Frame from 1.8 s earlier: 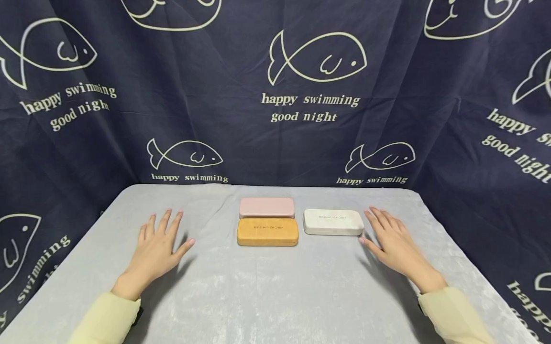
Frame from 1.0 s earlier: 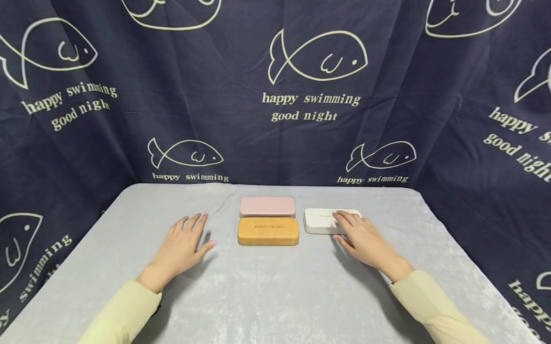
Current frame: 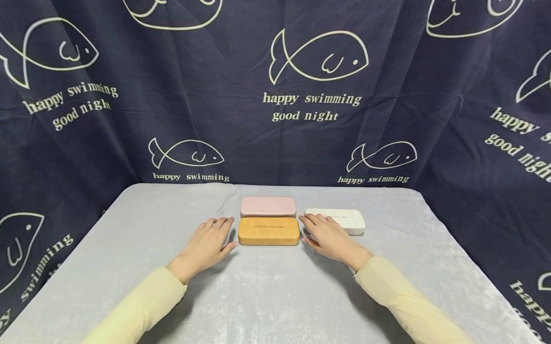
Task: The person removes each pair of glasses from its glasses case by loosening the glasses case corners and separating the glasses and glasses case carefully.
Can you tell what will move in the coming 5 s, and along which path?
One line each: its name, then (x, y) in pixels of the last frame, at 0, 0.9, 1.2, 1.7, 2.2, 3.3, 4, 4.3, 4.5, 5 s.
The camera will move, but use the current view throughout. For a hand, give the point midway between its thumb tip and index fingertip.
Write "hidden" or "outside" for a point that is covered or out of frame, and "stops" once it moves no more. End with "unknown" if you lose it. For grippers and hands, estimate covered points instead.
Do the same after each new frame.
orange glasses case: (269, 230) (269, 230) (269, 230) (269, 230) (269, 231) (273, 245) (275, 251) stops
left hand: (240, 231) (250, 230) (251, 230) (251, 231) (252, 231) (255, 247) (256, 253) stops
right hand: (306, 229) (293, 230) (293, 231) (293, 231) (294, 232) (300, 246) (301, 253) stops

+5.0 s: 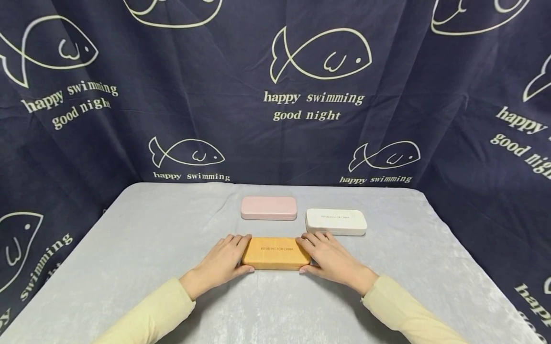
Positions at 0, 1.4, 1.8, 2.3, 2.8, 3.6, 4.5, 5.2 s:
right hand: (302, 256) (302, 254) (302, 252) (303, 250) (303, 249) (302, 248) (300, 235) (303, 232)

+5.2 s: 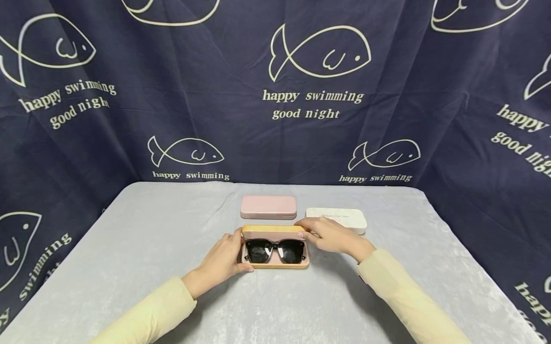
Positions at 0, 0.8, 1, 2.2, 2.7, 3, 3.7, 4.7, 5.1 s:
right hand: (302, 231) (301, 225) (298, 227) (285, 251) stops

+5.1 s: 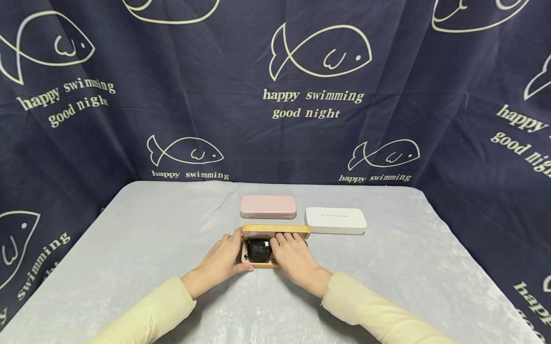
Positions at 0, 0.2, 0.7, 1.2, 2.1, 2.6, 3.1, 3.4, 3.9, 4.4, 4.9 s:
black sunglasses: (273, 249) (273, 249) (272, 249) (272, 249) (281, 248) (300, 248) (318, 249) (326, 249) (337, 248) stops
right hand: (282, 250) (283, 250) (282, 251) (281, 252) (290, 250) (310, 250) (328, 250) (337, 250) (347, 249) (352, 246) (350, 245)

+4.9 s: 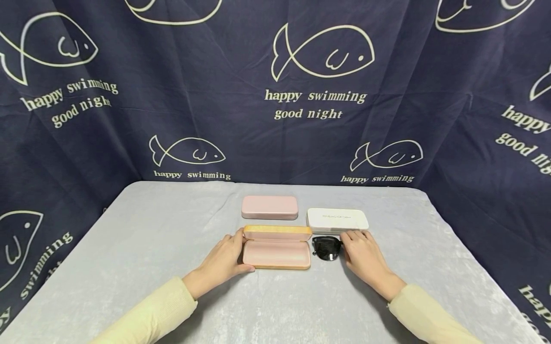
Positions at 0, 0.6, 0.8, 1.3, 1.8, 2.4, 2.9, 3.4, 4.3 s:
right hand: (352, 246) (350, 245) (349, 246) (346, 243) (331, 236) (309, 229) (298, 227) (296, 231) (294, 233)

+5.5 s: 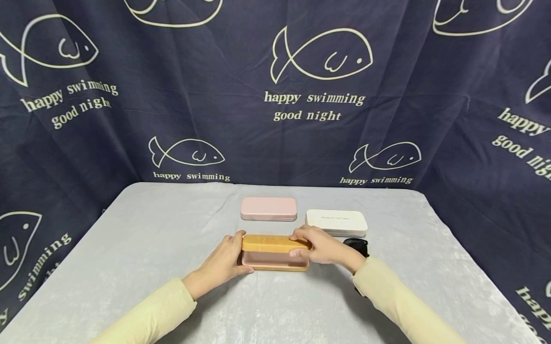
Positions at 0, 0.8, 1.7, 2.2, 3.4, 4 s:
orange glasses case: (275, 252) (276, 254) (276, 254) (276, 254) (242, 239) (220, 232)
left hand: (255, 252) (255, 254) (256, 255) (256, 255) (223, 242) (200, 233)
right hand: (295, 250) (295, 261) (305, 256) (305, 256) (270, 240) (248, 231)

